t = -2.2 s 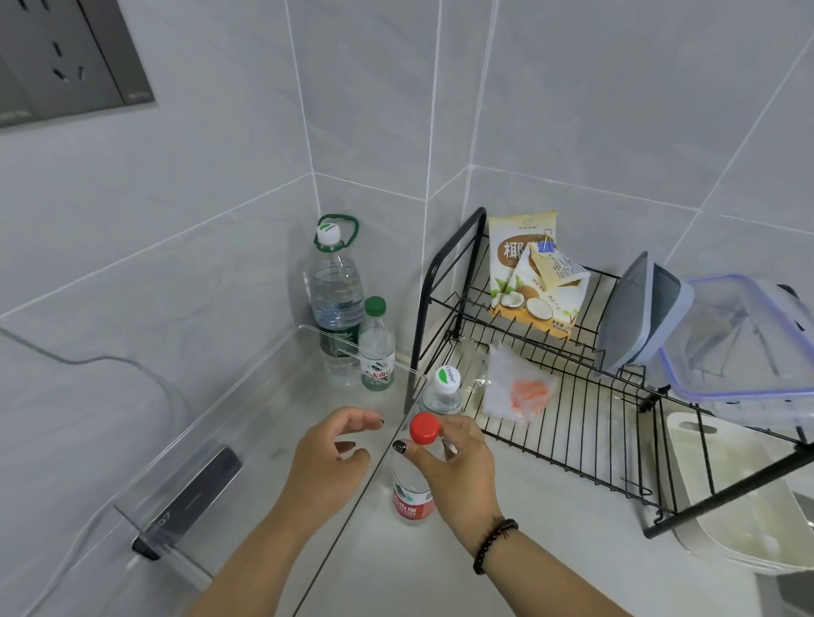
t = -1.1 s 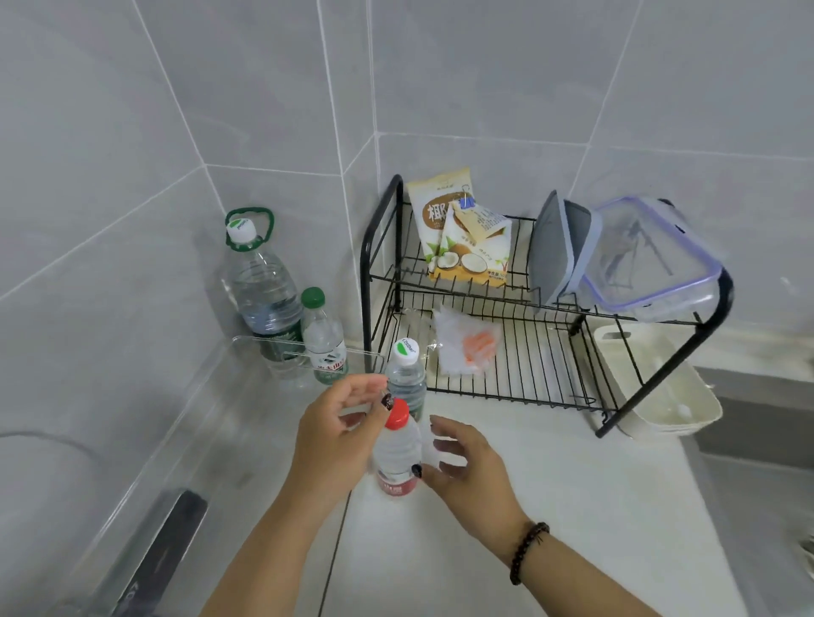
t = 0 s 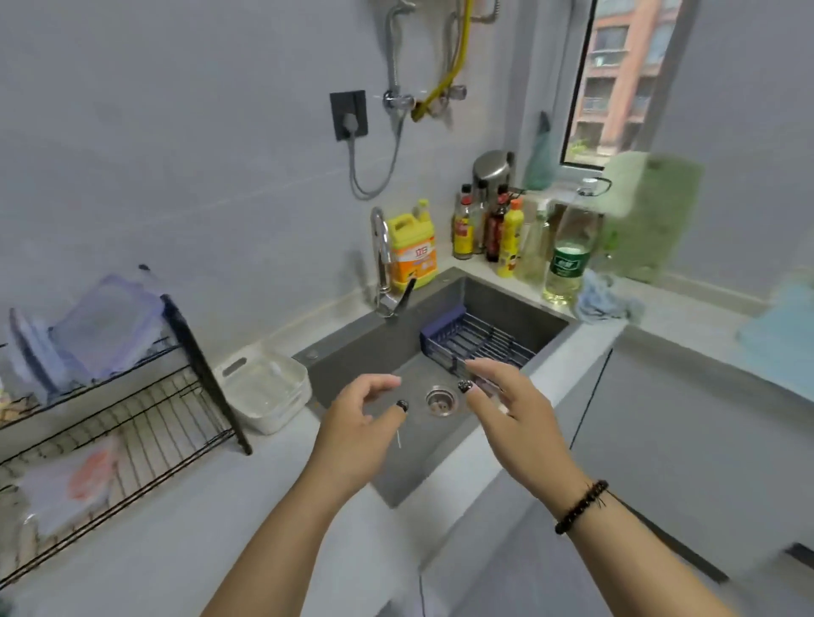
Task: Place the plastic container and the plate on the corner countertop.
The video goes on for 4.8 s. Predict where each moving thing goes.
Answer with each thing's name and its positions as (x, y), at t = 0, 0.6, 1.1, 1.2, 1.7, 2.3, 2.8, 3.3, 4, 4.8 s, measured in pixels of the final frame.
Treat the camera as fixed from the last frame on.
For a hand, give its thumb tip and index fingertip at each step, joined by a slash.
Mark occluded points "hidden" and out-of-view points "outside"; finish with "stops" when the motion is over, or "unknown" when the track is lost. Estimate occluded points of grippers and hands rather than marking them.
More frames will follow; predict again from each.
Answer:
left hand: (400, 405)/(406, 379) (762, 374)/(779, 356) outside outside outside outside outside unknown
right hand: (466, 387)/(459, 361) outside outside outside outside outside outside unknown

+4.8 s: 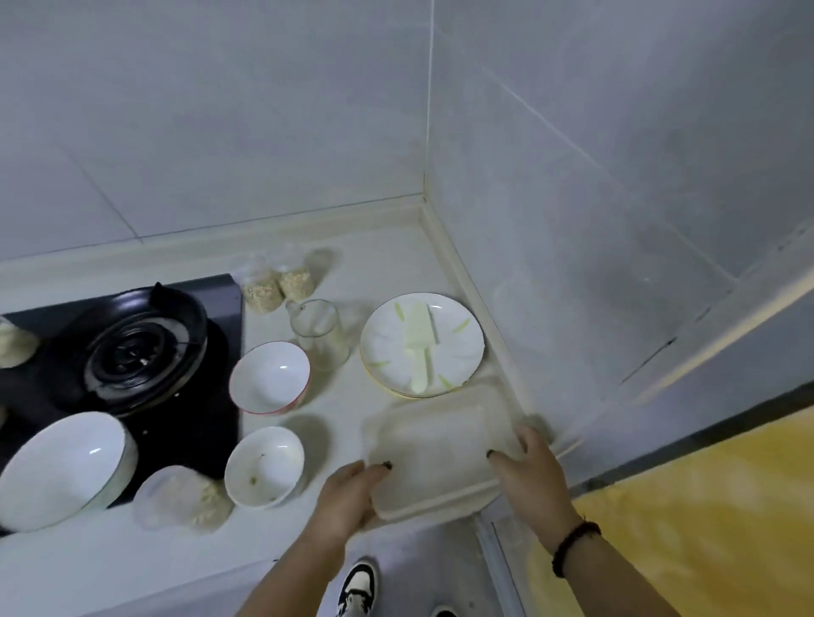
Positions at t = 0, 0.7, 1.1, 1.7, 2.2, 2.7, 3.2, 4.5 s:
translucent rectangular plastic container: (443, 450) (218, 426) outside outside (215, 323) (279, 318) (260, 323) outside
white plate with yellow rim: (421, 345) (421, 345) (421, 345) (421, 345) (422, 344) (430, 352) (431, 349) (113, 447)
left hand: (393, 468)/(390, 480) (114, 504)/(155, 489) outside outside (159, 358)/(174, 358) (226, 345)/(244, 347) (211, 353)/(230, 356) outside
right hand: (490, 452)/(508, 420) (355, 378)/(345, 380) (202, 402)/(195, 391) (185, 414)/(184, 400) (430, 383)/(426, 394) (449, 375)/(455, 378) (455, 374)/(462, 361) (150, 426)/(122, 418)

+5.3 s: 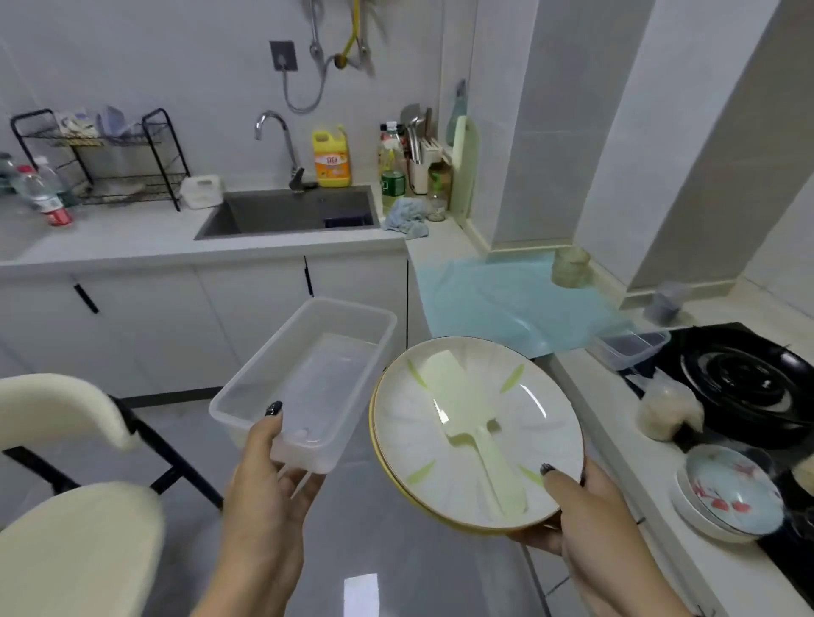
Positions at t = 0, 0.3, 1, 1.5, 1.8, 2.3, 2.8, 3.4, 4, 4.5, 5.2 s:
translucent rectangular plastic container: (309, 380) (254, 328) (192, 257) (109, 210) (66, 204) (42, 225) (43, 249) (46, 250) (31, 223) stops
white plate with yellow rim: (476, 433) (385, 343) (290, 229) (204, 194) (159, 185) (127, 195) (99, 205) (109, 207) (108, 196) (106, 204) (113, 209)
left hand: (278, 412)/(294, 399) (232, 340)/(241, 335) (183, 253)/(184, 256) (98, 204)/(98, 204) (54, 195)/(55, 197) (26, 214)/(30, 224) (22, 246)/(33, 255) (12, 251)/(12, 257) (81, 198)/(87, 210) (71, 205)/(71, 212) (80, 208)/(85, 208)
right hand: (541, 472)/(529, 443) (441, 367)/(428, 351) (332, 242)/(319, 235) (241, 207)/(236, 202) (194, 196)/(188, 189) (155, 204)/(152, 202) (116, 216)/(122, 217) (123, 216)/(129, 219) (130, 209)/(132, 208) (134, 216)/(133, 215) (140, 219)/(141, 221)

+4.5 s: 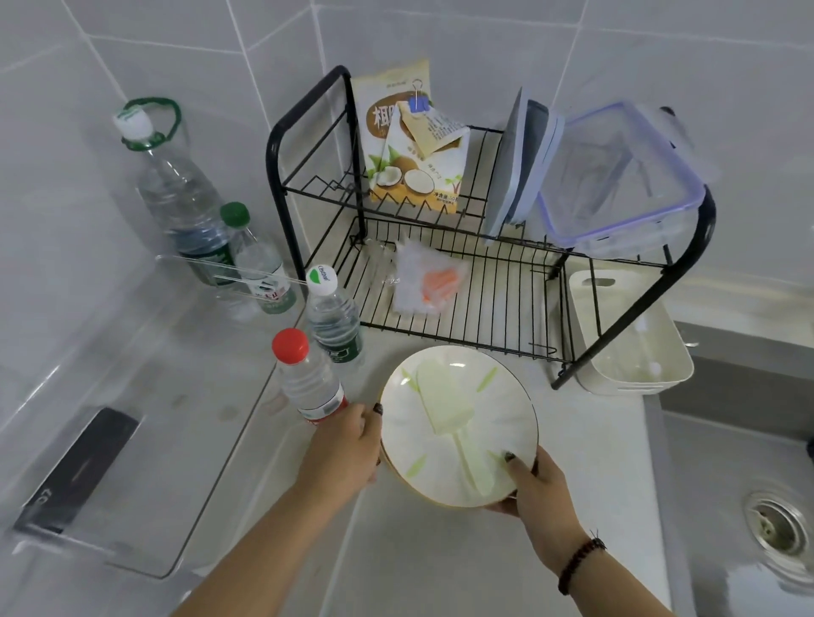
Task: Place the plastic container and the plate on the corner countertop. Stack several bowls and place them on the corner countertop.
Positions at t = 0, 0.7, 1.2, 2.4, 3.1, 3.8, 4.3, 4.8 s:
small water bottle with red cap: (309, 379) (309, 379) (309, 379) (336, 381) (594, 513) (597, 499) stops
small water bottle with white cap and green label: (333, 318) (333, 318) (333, 318) (395, 322) (660, 475) (660, 491) (697, 489) (697, 489)
translucent rectangular plastic container: (273, 490) (273, 490) (273, 490) (273, 490) (273, 490) (273, 490) (273, 490) (317, 516)
left hand: (376, 409)/(373, 433) (393, 418)/(395, 399) (302, 421)/(290, 408) (326, 355)/(314, 346) (656, 495)/(637, 475) (664, 517)/(660, 469) (348, 471)/(358, 456) (268, 534)/(276, 508)
right hand: (510, 460)/(498, 440) (509, 450)/(502, 442) (454, 349)/(472, 322) (403, 312)/(394, 274) (710, 456)/(711, 417) (726, 487)/(724, 430) (432, 498)/(416, 465) (331, 580)/(347, 547)

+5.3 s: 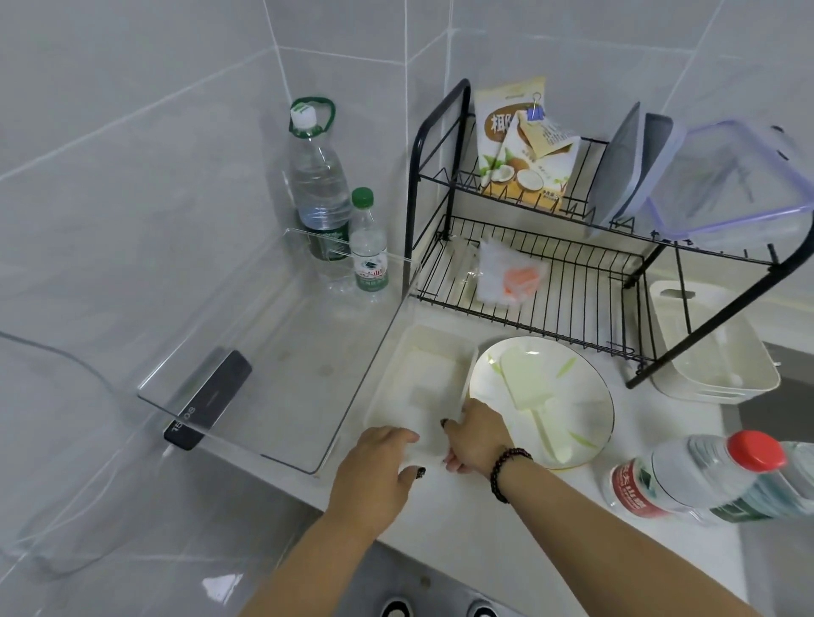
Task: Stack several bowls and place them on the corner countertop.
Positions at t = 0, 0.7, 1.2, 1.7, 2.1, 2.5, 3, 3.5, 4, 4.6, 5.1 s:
small water bottle with red cap: (684, 476) (684, 476) (684, 476) (684, 476) (684, 476) (684, 476) (684, 476) (698, 472) (647, 486) (400, 263) (283, 226)
small water bottle with white cap and green label: (776, 494) (776, 494) (776, 494) (776, 494) (776, 494) (776, 494) (776, 494) (765, 486) (725, 497) (504, 316) (334, 234)
translucent rectangular plastic container: (420, 388) (428, 365) stops
pale green knife: (535, 399) (535, 399) (535, 399) (532, 386) (561, 390) (544, 395) (547, 384) stops
left hand: (419, 453)/(419, 421) (427, 415)/(424, 413) (499, 386)/(501, 360) (515, 409)/(521, 401) (547, 401)/(544, 398) (538, 414)/(530, 405) (671, 441)/(701, 404) (796, 476)/(773, 441) (702, 443)/(669, 426) (403, 146)/(390, 182) (282, 169)/(278, 168)
right hand: (453, 422)/(447, 422) (540, 416)/(551, 412) (572, 454)/(586, 446) (552, 427)/(557, 428) (544, 428)/(546, 434) (581, 460)/(572, 448) (812, 457)/(807, 435) outside (778, 475)/(794, 451) (537, 217)/(523, 207) (331, 178)/(337, 170)

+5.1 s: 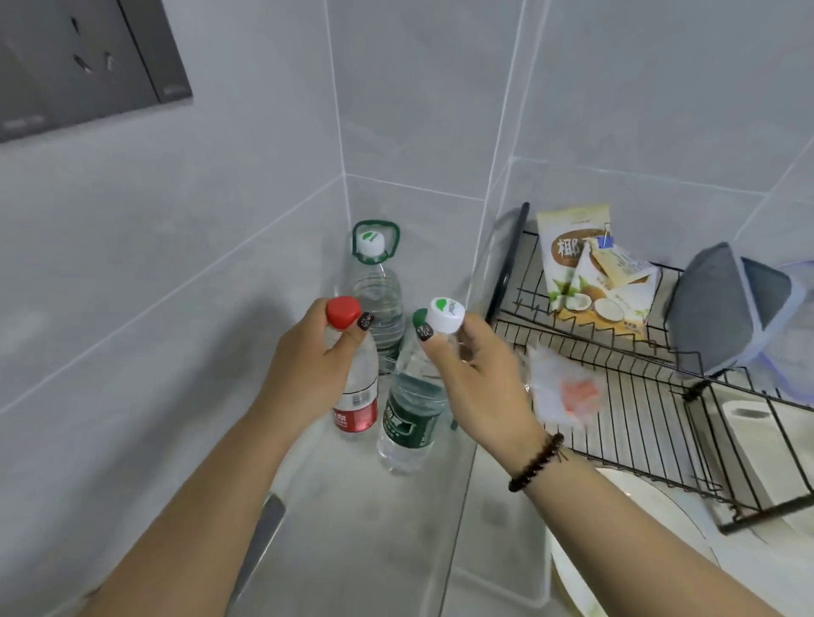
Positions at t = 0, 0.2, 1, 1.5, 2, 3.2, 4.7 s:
small water bottle with red cap: (354, 371) (351, 372) (347, 380) (344, 385) (329, 383) hidden hidden
small water bottle with white cap and green label: (417, 388) (396, 388) (380, 391) (380, 397) (377, 368) hidden hidden
left hand: (362, 315)/(353, 310) (357, 329)/(347, 323) (349, 346)/(345, 332) (341, 359)/(335, 335) (413, 401)/(432, 384) unknown
right hand: (424, 333)/(426, 320) (389, 357)/(396, 342) (375, 367)/(378, 341) (378, 374)/(388, 342) (489, 407)/(495, 383) unknown

